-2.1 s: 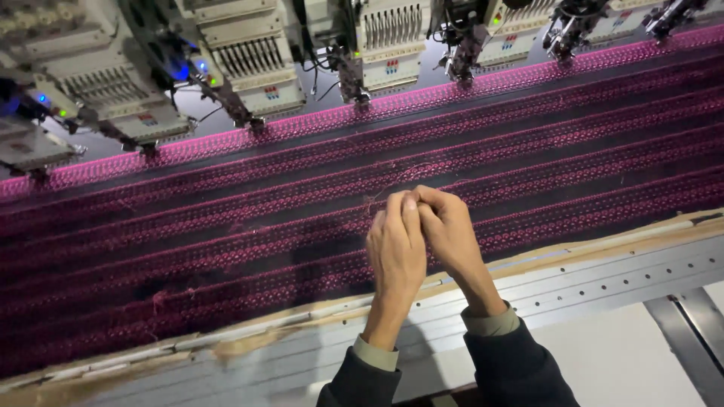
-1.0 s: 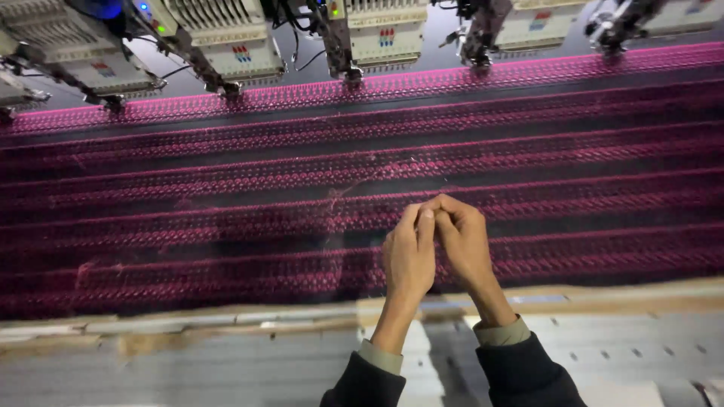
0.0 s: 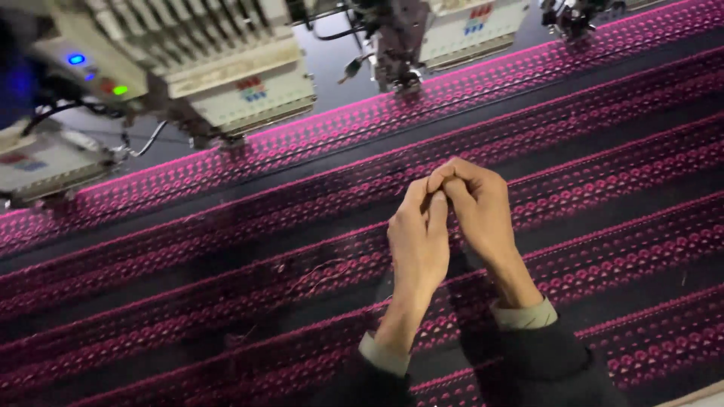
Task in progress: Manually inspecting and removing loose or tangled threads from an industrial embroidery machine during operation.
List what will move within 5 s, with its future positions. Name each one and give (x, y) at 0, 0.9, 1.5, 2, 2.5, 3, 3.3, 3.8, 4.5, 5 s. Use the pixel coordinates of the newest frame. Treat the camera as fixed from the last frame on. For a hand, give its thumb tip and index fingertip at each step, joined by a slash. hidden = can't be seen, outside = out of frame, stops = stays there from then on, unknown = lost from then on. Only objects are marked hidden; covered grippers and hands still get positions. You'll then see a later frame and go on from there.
tangle of loose pink thread: hidden (441, 162) (462, 147) (457, 145) (456, 156) (445, 167) (453, 164) (455, 156) hidden hidden
left hand: (441, 191)/(443, 175) (355, 119)/(361, 114) (423, 92)/(430, 86) (446, 147)/(455, 147) (407, 91)/(410, 87) (464, 180)/(469, 182) (436, 88)/(445, 80) (422, 70)/(435, 58) (144, 406)/(95, 349) outside
right hand: (447, 179)/(423, 184) (452, 124)/(430, 122) (473, 125)/(457, 116) (464, 125)/(448, 116) (463, 129)/(448, 119) (452, 133)/(435, 121) (465, 140)/(446, 140) (452, 126)/(444, 141) outside/(95, 388) outside

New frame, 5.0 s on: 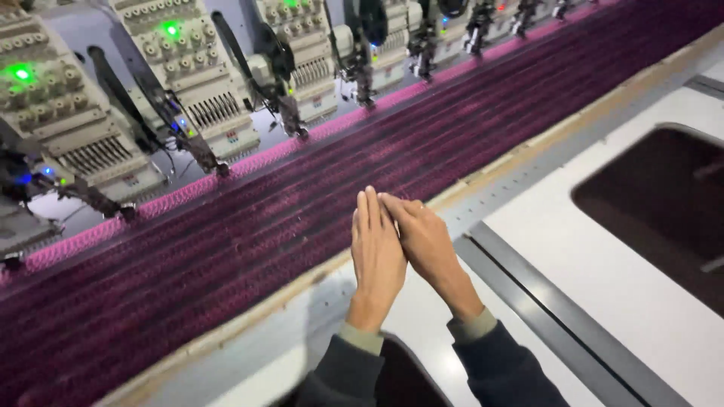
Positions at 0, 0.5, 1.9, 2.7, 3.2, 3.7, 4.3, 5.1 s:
tangle of loose pink thread: hidden hidden hidden hidden (405, 105) (404, 104) (407, 118) (410, 120)
left hand: (390, 238)/(378, 200) outside/(607, 389) (722, 179)/(706, 155) (441, 116)/(434, 106) (371, 114)/(372, 109) (371, 115)/(365, 114) (390, 111)/(391, 115) (370, 101)/(368, 95)
right hand: (389, 228)/(379, 198) outside/(613, 386) outside/(718, 148) (435, 115)/(427, 109) (405, 111)/(401, 114) (407, 109)/(401, 113) (405, 117)/(402, 121) (408, 117)/(406, 120)

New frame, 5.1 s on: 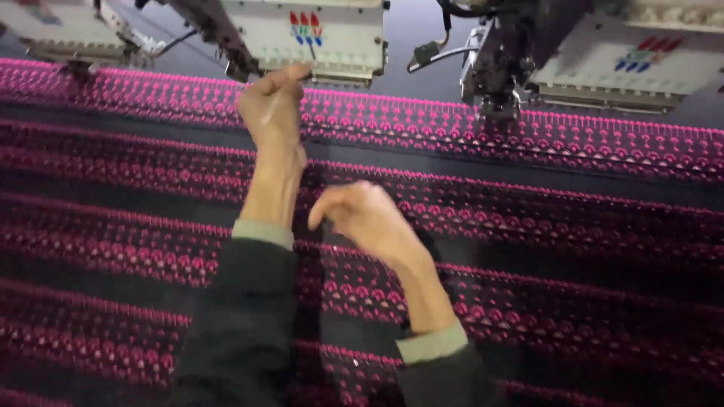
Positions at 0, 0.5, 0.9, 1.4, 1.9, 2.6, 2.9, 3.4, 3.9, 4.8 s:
tangle of loose pink thread: (333, 230) (437, 220) (500, 194) (472, 165) (476, 180) (448, 194) (459, 202) hidden hidden hidden
left hand: (301, 92)/(305, 72) (419, 214)/(413, 180) (480, 191)/(489, 174) (439, 111)/(453, 107) (433, 110)/(447, 115) (450, 127)/(464, 131) (476, 87)/(501, 77) (475, 141)/(465, 96) (710, 238)/(720, 151) outside
right hand: (337, 217)/(312, 225) (451, 203)/(426, 187) (529, 159)/(499, 144) (499, 162)/(472, 151) (490, 170)/(467, 160) (464, 199)/(437, 197) (473, 175)/(457, 168) (494, 153)/(468, 146) outside outside

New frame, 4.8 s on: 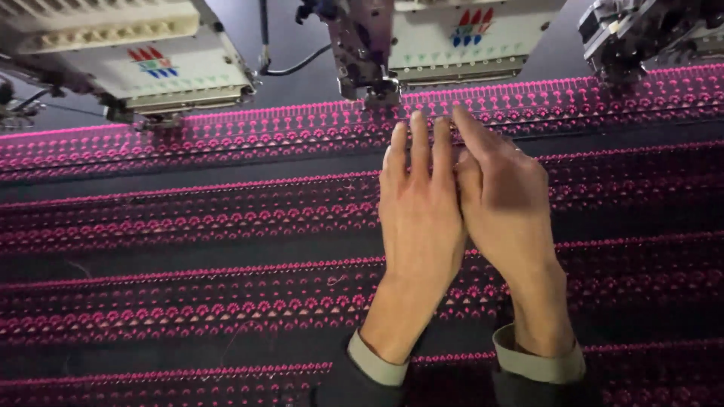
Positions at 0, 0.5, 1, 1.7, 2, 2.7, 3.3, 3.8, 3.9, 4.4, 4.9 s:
tangle of loose pink thread: hidden (457, 148) (489, 148) (446, 211) (449, 210) (448, 221) (448, 231) stops
left hand: (456, 174)/(443, 123) (426, 121)/(438, 107) (418, 119)/(410, 139) (432, 106)/(451, 102) (438, 85)/(455, 72) (461, 240)/(473, 211) (401, 122)/(410, 104) (411, 108)/(399, 95) (408, 103)/(403, 102) (365, 147)/(375, 146) (395, 121)/(393, 112)
right hand: (467, 153)/(455, 111) (471, 154)/(465, 113) (476, 167)/(467, 142) (442, 197)/(420, 202) (445, 178)/(465, 205) (469, 184)/(468, 150) (464, 176)/(470, 140) (459, 177)/(456, 161) (459, 176)/(455, 160) (458, 174)/(451, 164) (455, 169)/(456, 167)

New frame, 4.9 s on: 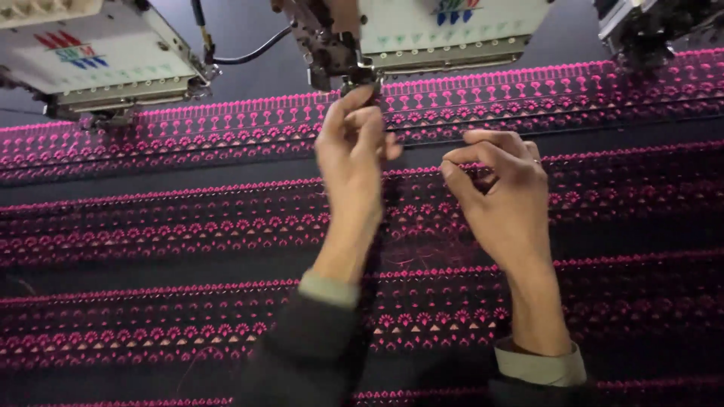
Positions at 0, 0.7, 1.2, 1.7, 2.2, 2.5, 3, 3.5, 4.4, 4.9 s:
left hand: (374, 112)/(374, 102) (385, 60)/(381, 56) (408, 154)/(404, 158) (426, 128)/(418, 139) (388, 79)/(400, 114) (393, 83)/(405, 91) (402, 100)/(404, 98) (402, 108)/(412, 96) (386, 84)/(393, 92) (413, 163)/(413, 175)
right hand: (445, 168)/(447, 165) (446, 165)/(439, 171) (411, 66)/(405, 47) (419, 110)/(410, 105) (425, 82)/(433, 84) (424, 76)/(432, 76) (422, 53)/(432, 69) (426, 51)/(429, 63) (403, 58)/(409, 68) (402, 103)/(400, 103)

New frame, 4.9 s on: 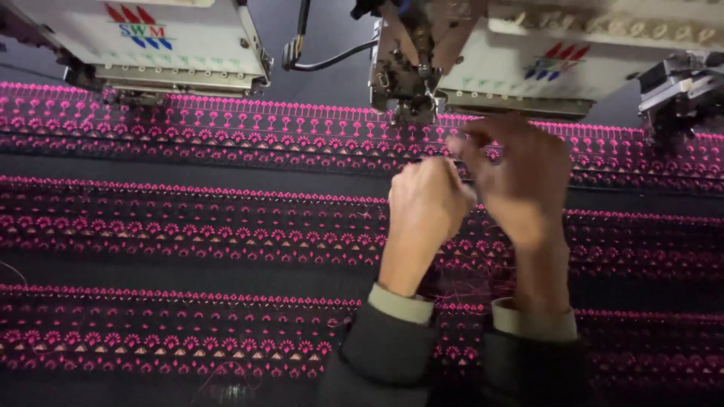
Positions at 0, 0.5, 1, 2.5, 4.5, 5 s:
left hand: (453, 185)/(449, 196) (419, 147)/(436, 105) (422, 141)/(430, 111) (425, 147)/(435, 113) unknown
right hand: (464, 129)/(461, 128) (521, 141)/(515, 166) (462, 129)/(457, 121) (470, 153)/(442, 125) unknown

